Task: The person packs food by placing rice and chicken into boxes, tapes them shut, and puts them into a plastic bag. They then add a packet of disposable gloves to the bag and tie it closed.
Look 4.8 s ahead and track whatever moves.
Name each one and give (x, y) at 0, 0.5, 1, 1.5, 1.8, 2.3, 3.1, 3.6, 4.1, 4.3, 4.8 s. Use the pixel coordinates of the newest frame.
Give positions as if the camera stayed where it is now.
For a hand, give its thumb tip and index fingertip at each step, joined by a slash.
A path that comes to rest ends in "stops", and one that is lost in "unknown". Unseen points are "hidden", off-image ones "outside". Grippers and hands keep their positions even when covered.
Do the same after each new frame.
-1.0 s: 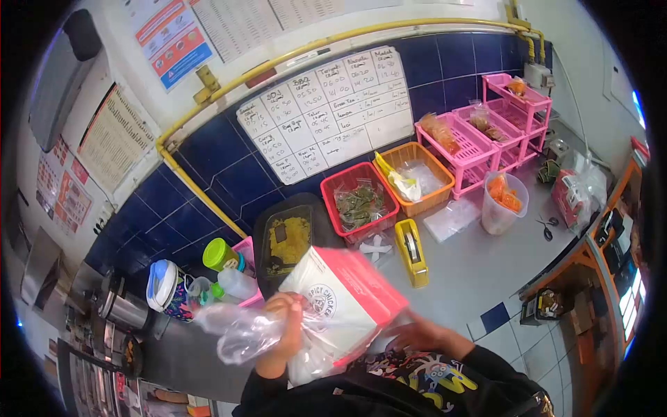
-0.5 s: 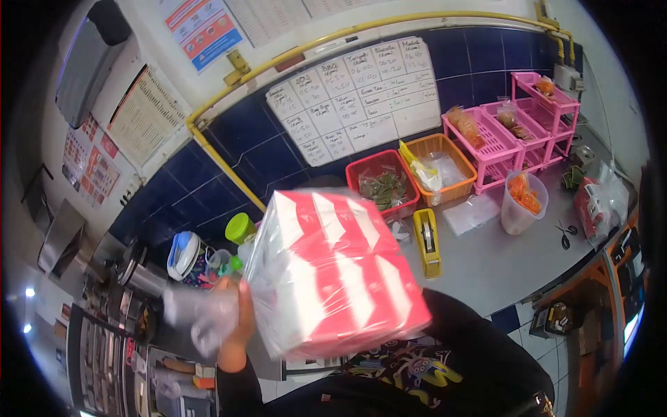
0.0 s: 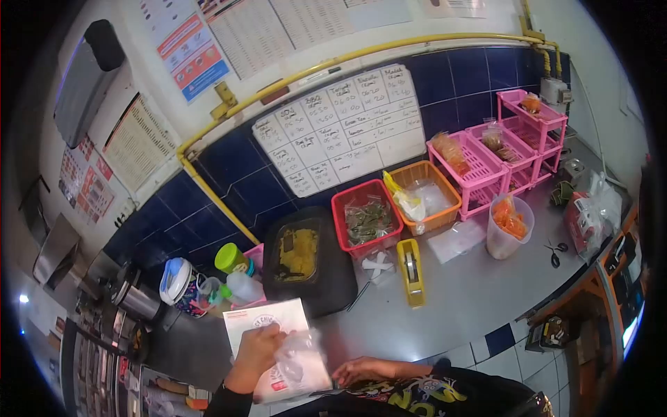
clear plastic bag of red-and-white food boxes: (276, 349) (321, 335) (315, 328) (315, 329) (314, 332) (309, 334) (315, 333) (315, 336) (312, 339) stops
thin white cable tie: hidden hidden hidden (352, 252) (334, 259) (314, 316) hidden hidden (318, 337) stops
left hand: (284, 347)/(284, 338) (329, 329)/(316, 329) (327, 320)/(318, 323) (312, 320)/(313, 326) (317, 336)/(316, 324) (315, 336)/(306, 322) (316, 336)/(311, 333) (316, 336)/(312, 332) (308, 336)/(310, 333) stops
right hand: (348, 367)/(337, 377) (366, 265)/(365, 260) (366, 263)/(365, 261) (353, 250)/(353, 247) (338, 262)/(337, 256) (322, 321)/(315, 311) (340, 337)/(337, 329) (336, 340)/(333, 332) (319, 334)/(315, 328) stops

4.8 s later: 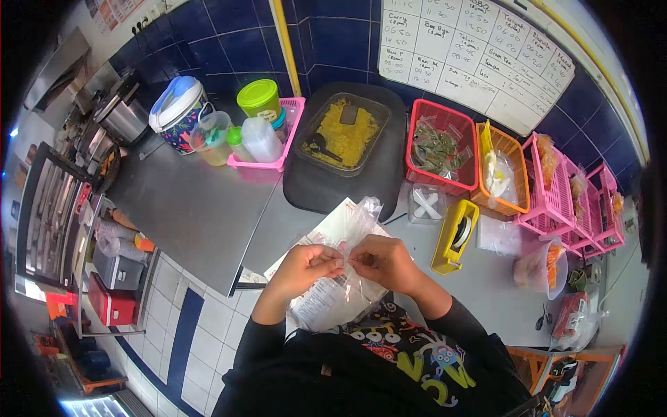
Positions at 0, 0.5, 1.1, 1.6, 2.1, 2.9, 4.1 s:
thin white cable tie: (348, 268) (347, 270) (358, 277) (358, 280) (356, 279) (345, 271) hidden
left hand: (340, 263)/(341, 261) (338, 261)/(341, 259) (336, 261)/(341, 260) (317, 266)/(319, 264) (338, 265)/(336, 258) (333, 269)/(336, 263) (316, 289)/(323, 278)
right hand: (357, 266)/(356, 258) (356, 266)/(354, 259) (348, 267)/(345, 260) (350, 266)/(350, 259) (353, 268)/(350, 260) (354, 273)/(349, 261) (364, 302)/(355, 295)

